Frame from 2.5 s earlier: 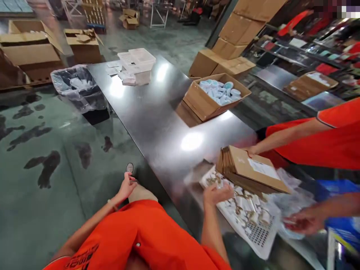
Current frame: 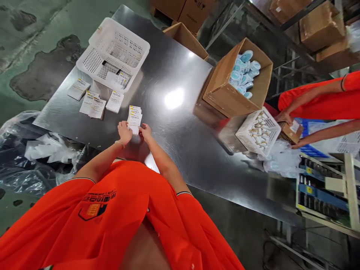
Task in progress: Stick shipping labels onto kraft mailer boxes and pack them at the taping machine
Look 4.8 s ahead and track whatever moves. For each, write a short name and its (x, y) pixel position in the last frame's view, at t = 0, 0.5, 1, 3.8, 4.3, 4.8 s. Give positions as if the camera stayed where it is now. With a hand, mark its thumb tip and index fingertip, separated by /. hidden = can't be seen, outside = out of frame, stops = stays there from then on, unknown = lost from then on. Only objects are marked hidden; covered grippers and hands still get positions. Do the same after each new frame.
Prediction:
stack of white shipping labels: hidden (125, 131) (112, 126) (111, 125) (108, 124) (108, 124)
left hand: (131, 130)/(131, 125) (120, 133)/(116, 131) (112, 127)/(108, 127) (134, 121)/(135, 122) (119, 122)/(122, 117) (129, 126)/(131, 120)

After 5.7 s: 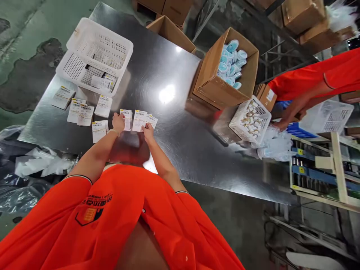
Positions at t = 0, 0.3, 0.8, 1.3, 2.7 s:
small stack of white shipping labels: (139, 121) (140, 120) (141, 105) (130, 98) (130, 98)
left hand: (123, 121)/(125, 119) (122, 119)/(124, 119) (116, 119)/(119, 119) (114, 118)/(114, 118) (128, 126)/(122, 119)
right hand: (141, 125)/(144, 125) (141, 125)/(144, 124) (144, 111)/(146, 110) (123, 122)/(124, 122) (160, 136)/(166, 131)

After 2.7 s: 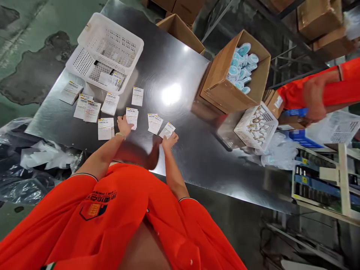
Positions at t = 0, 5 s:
right hand: (165, 137)/(171, 132) (135, 124)/(137, 124)

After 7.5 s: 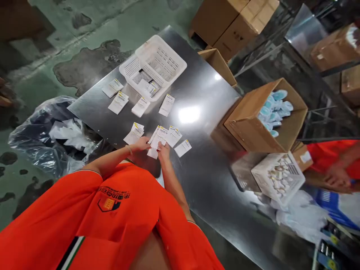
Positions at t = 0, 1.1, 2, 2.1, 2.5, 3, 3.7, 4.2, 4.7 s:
stack of white shipping labels: (159, 137) (156, 139) (173, 139) (173, 139) (171, 140) (157, 130) (181, 143) (163, 138) (129, 93)
stack of white shipping labels: (118, 103) (120, 104) (119, 101) (122, 103) (123, 104) (118, 121) (115, 123) stops
white shipping label: (153, 152) (153, 152) (153, 152) (153, 152) (153, 152) (153, 152) (157, 150) (153, 134) hidden
left hand: (149, 146)/(150, 144) (114, 110)/(113, 105) (133, 121)/(132, 117) (119, 109)/(119, 106) (124, 110)/(117, 102) (115, 124)/(114, 122) (154, 153)/(154, 140) (148, 136)/(151, 134) (131, 93)/(125, 88)
right hand: (158, 142)/(161, 139) (155, 143)/(159, 140) (169, 143)/(173, 140) (169, 144)/(172, 141) (168, 144)/(171, 142) (156, 133)/(161, 131) (176, 146)/(180, 143) (161, 142)/(164, 139) (152, 135)/(155, 135)

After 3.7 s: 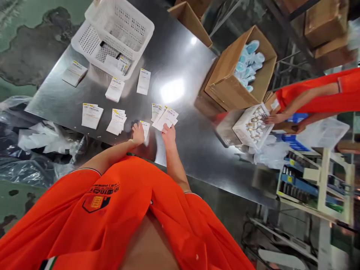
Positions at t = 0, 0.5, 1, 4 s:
stack of white shipping labels: (166, 119) (148, 117) (95, 77) (91, 79)
white shipping label: (145, 131) (135, 116) hidden hidden
left hand: (143, 135)/(139, 123) (131, 120)/(134, 117) (96, 76)/(87, 71) (107, 127)/(105, 118)
right hand: (162, 123)/(166, 118) (146, 123)/(149, 119) (135, 118)/(138, 117) (155, 113)/(155, 112)

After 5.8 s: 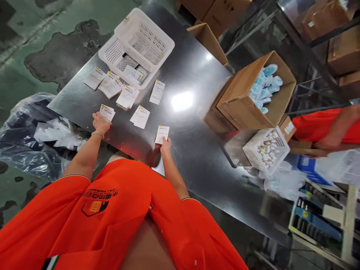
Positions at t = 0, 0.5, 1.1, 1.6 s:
stack of white shipping labels: (107, 113) (132, 108) (135, 112) (132, 110)
left hand: (111, 124)/(101, 115) (129, 114)/(126, 104) (149, 122)/(152, 119) (166, 97)/(162, 87)

